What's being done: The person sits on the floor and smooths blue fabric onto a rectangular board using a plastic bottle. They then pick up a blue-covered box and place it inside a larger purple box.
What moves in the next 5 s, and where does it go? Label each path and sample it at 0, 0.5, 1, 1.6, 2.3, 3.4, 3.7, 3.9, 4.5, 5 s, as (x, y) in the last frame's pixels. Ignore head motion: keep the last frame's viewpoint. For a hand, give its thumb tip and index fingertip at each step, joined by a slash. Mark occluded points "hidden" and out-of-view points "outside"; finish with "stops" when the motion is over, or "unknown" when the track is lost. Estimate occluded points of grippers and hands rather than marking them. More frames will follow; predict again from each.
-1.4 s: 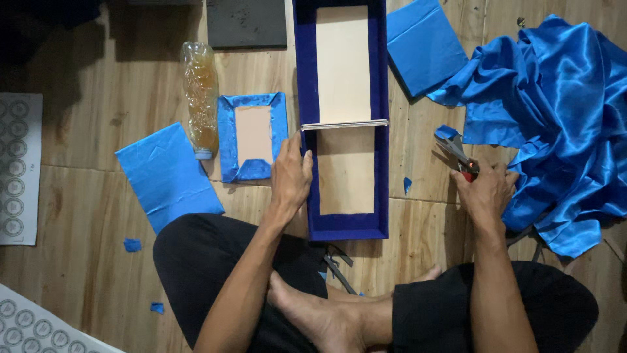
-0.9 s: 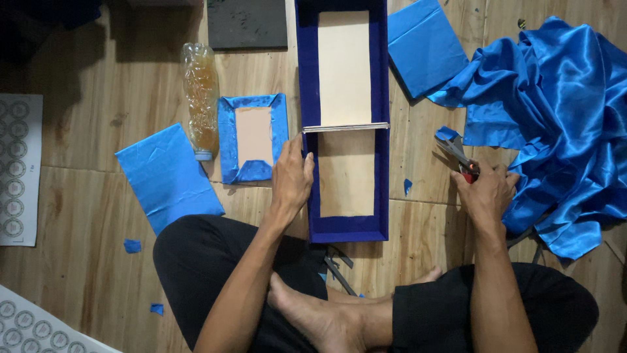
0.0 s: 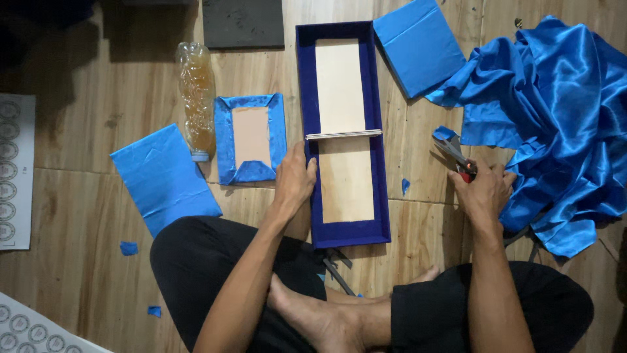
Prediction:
blue satin-covered board: (419, 47) (419, 47) (430, 20) (369, 194) (355, 179) (350, 179) (350, 175) stops
left hand: (312, 165)/(309, 151) (317, 162)/(309, 150) (316, 162)/(308, 150) (354, 192)/(346, 176) (327, 178)/(316, 159) (326, 153)/(317, 136) (326, 149)/(314, 132) (328, 151)/(319, 134) (329, 151)/(320, 134) (324, 148)/(313, 133)
right hand: (452, 179)/(471, 168) (413, 95)/(458, 44) (407, 55)/outside (342, 241)/(389, 194) (374, 232)/(390, 190) (366, 230)/(381, 196) (366, 227)/(381, 193) (367, 226)/(381, 193) (379, 224)/(384, 189) (381, 225)/(383, 194)

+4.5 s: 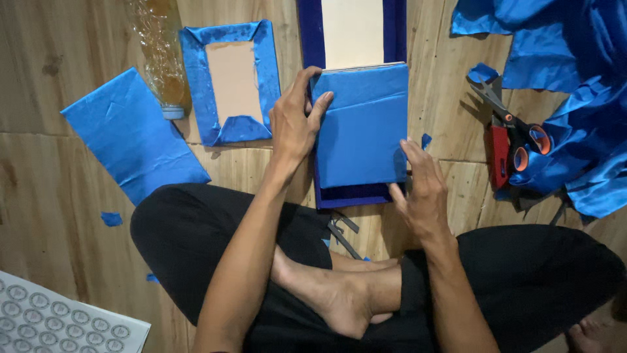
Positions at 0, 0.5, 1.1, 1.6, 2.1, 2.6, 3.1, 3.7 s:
blue satin-covered board: (361, 126) (360, 126) (369, 129) (364, 135) (364, 147) (379, 156) (377, 151) (371, 146)
left hand: (333, 100)/(323, 77) (327, 96)/(313, 76) (320, 89)/(309, 70) (323, 127)/(310, 100) (329, 170)/(322, 147) (338, 183)/(334, 154) (332, 176)/(332, 150) (332, 172)/(329, 149)
right hand: (391, 187)/(401, 148) (393, 188)/(399, 154) (405, 182)/(418, 145) (400, 174)/(411, 139) (395, 181)/(410, 145) (389, 196)/(413, 156) (394, 188)/(414, 150) (400, 174)/(411, 146)

